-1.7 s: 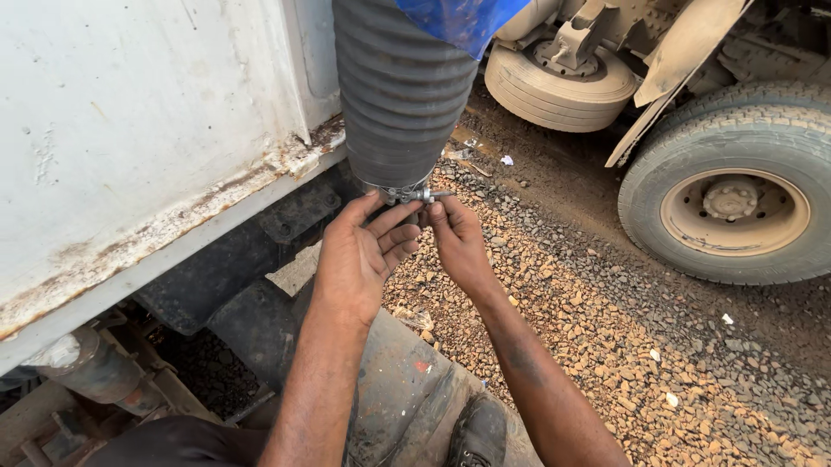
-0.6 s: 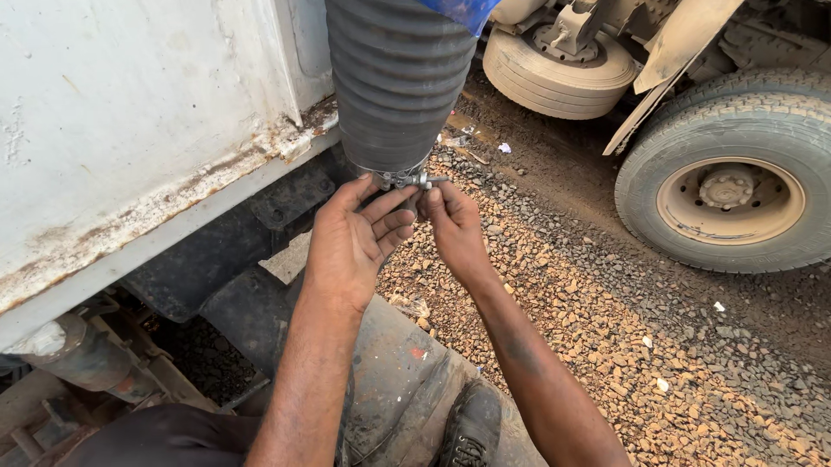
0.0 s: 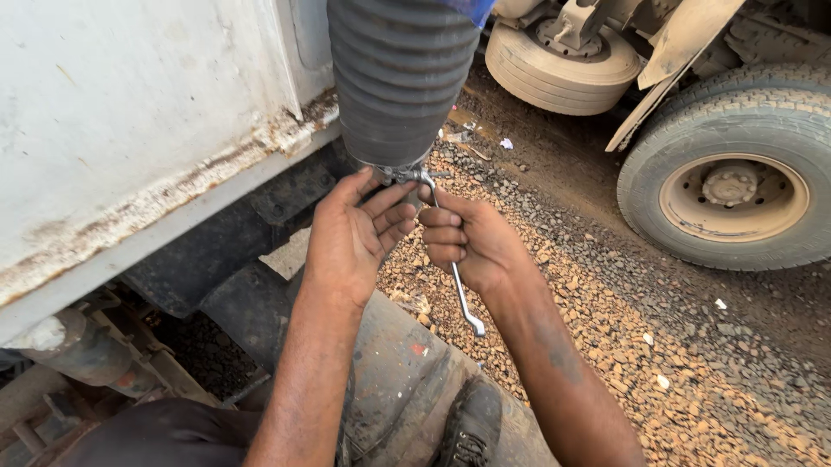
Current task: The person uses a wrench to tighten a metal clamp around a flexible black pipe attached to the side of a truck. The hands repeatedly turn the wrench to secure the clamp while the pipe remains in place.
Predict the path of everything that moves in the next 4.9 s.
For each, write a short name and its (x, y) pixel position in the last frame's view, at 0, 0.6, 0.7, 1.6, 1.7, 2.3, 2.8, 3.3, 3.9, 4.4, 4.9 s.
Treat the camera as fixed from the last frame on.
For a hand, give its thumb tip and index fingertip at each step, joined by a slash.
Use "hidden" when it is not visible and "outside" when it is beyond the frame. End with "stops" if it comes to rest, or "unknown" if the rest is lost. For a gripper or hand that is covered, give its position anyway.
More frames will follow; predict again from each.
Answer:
silver ring wrench: (452, 259) (422, 177) (422, 177) (432, 231) (424, 179) (426, 249) (438, 261) (423, 214) (460, 244) (427, 211) (427, 229)
left hand: (363, 171)/(388, 173) (359, 171)/(385, 173) (360, 172)/(384, 172) (354, 172)/(380, 174) (355, 173)/(381, 174) (355, 174)/(378, 176) (344, 171)/(371, 173) (351, 175)/(375, 174) (376, 145)/(404, 158) (356, 173)/(376, 166) (359, 171)/(386, 169)
right hand: (439, 191)/(433, 199) (428, 180)/(415, 188) (428, 180)/(415, 193) (432, 184)/(415, 202) (429, 179)/(417, 199) (425, 180)/(415, 199) (426, 182)/(420, 196) (421, 182)/(410, 196) (452, 169)/(443, 187) (424, 179)/(414, 189) (424, 179)/(413, 199)

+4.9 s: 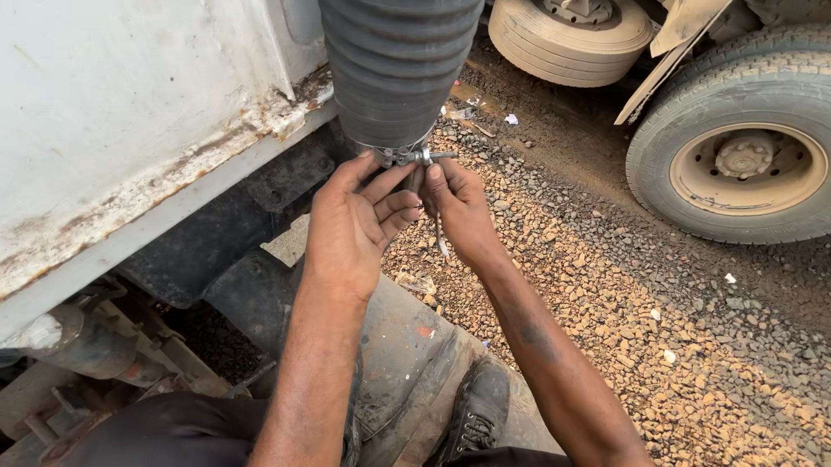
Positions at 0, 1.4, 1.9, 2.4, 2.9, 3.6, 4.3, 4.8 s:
silver ring wrench: (435, 218) (442, 237) (464, 251) (446, 237) (425, 164) (446, 249) (422, 166) (435, 246)
left hand: (361, 158)/(390, 155) (364, 160)/(387, 158) (361, 159)/(385, 157) (361, 163)/(386, 157) (360, 161)/(389, 153) (363, 171)/(385, 172) (355, 166)/(375, 164) (358, 164)/(378, 163)
right hand: (431, 165)/(420, 186) (434, 167)/(422, 197) (443, 179)/(433, 183) (440, 180)/(424, 202) (430, 170)/(418, 183) (436, 163)/(430, 181) (431, 166)/(415, 188) (432, 169)/(418, 183)

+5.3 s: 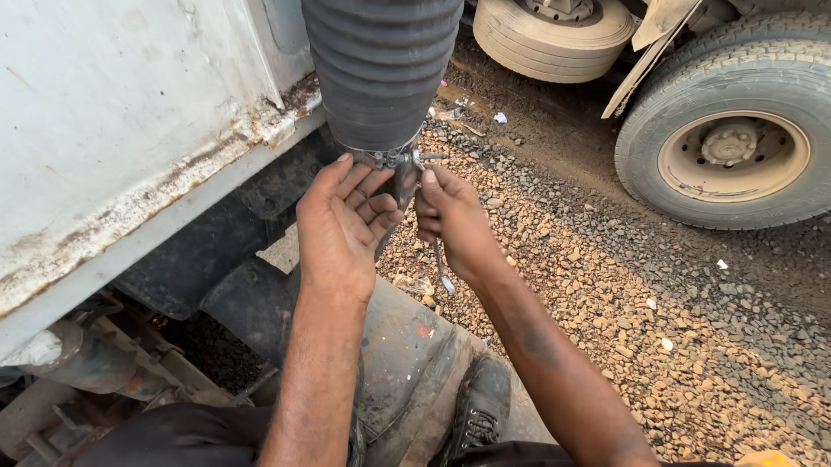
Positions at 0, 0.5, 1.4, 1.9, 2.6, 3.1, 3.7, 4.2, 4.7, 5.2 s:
silver ring wrench: (432, 233) (420, 197) (417, 166) (436, 247) (416, 164) (442, 246) (418, 160) (445, 241) (431, 228) (433, 236)
right hand: (428, 171)/(416, 190) (419, 172)/(407, 180) (423, 168)/(414, 191) (429, 167)/(417, 181) (424, 166)/(408, 176) (432, 172)/(424, 183) (424, 162)/(411, 172) (431, 168)/(421, 176) (430, 173)/(414, 195) (423, 172)/(413, 191)

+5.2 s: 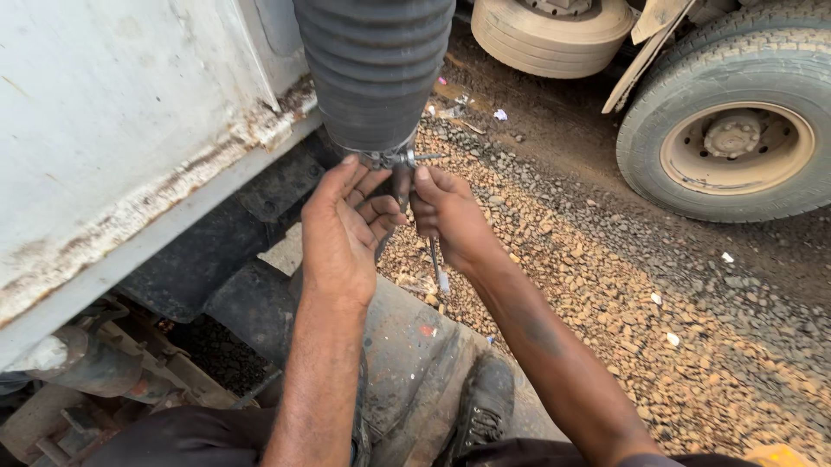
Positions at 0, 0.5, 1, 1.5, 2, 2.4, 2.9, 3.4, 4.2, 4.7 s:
silver ring wrench: (430, 233) (431, 228) (412, 161) (432, 237) (422, 203) (422, 216) (447, 246) (411, 161) (440, 246) (413, 161)
right hand: (419, 170)/(409, 190) (425, 169)/(413, 198) (416, 168)/(408, 191) (432, 176)/(418, 202) (420, 164)/(402, 190) (421, 169)/(405, 190) (432, 170)/(428, 180) (417, 165)/(405, 178) (431, 172)/(426, 187) (418, 166)/(407, 173)

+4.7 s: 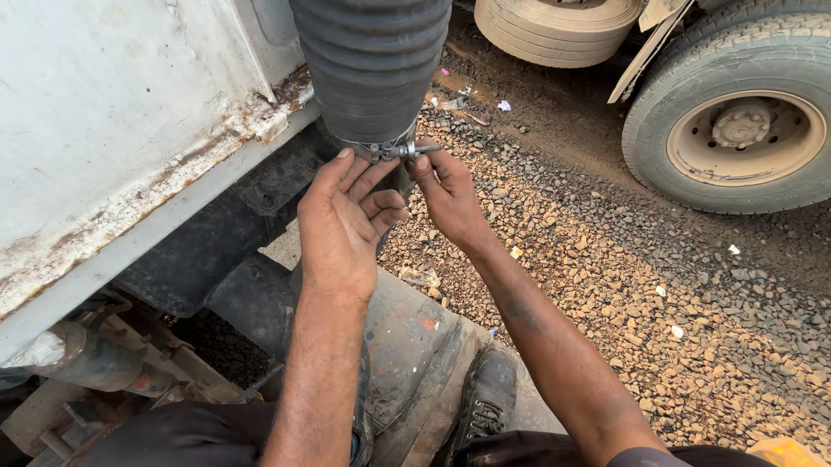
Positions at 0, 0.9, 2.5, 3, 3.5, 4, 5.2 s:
silver ring wrench: (412, 153) (415, 232) hidden (354, 260) (450, 213) (429, 217) (440, 240)
left hand: (341, 155)/(372, 149) (316, 164)/(358, 161) (397, 244)/(404, 256) (280, 173)/(316, 168) (341, 169)/(367, 161) (350, 168)/(367, 161) (354, 173)/(374, 163)
right hand: (417, 157)/(406, 165) (405, 166)/(398, 192) (318, 182)/(303, 187) (341, 196)/(336, 208) (404, 159)/(394, 183) (409, 178)/(414, 199) (427, 175)/(419, 197)

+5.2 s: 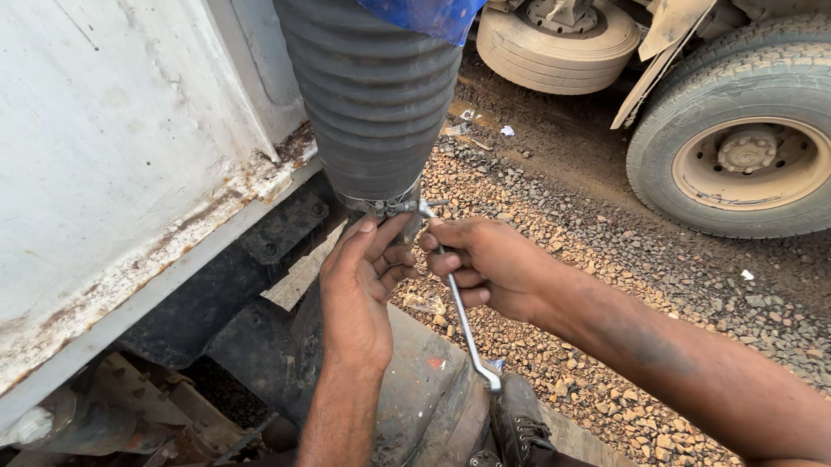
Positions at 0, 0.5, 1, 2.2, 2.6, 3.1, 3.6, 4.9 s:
silver ring wrench: (456, 294) (419, 210) (441, 257) (619, 188) (504, 236) (471, 251) (449, 224) (479, 295)
left hand: (365, 227)/(385, 212) (373, 229)/(398, 212) (376, 233)/(398, 220) (374, 213)/(381, 209) (439, 213)/(445, 209) (398, 229)/(411, 209) stops
right hand: (441, 224)/(433, 248) (422, 215)/(428, 234) (420, 216)/(417, 245) (624, 159)/(608, 188) (502, 212)/(500, 245) (470, 218)/(471, 252) (442, 213)/(448, 231) (456, 222)/(456, 245)

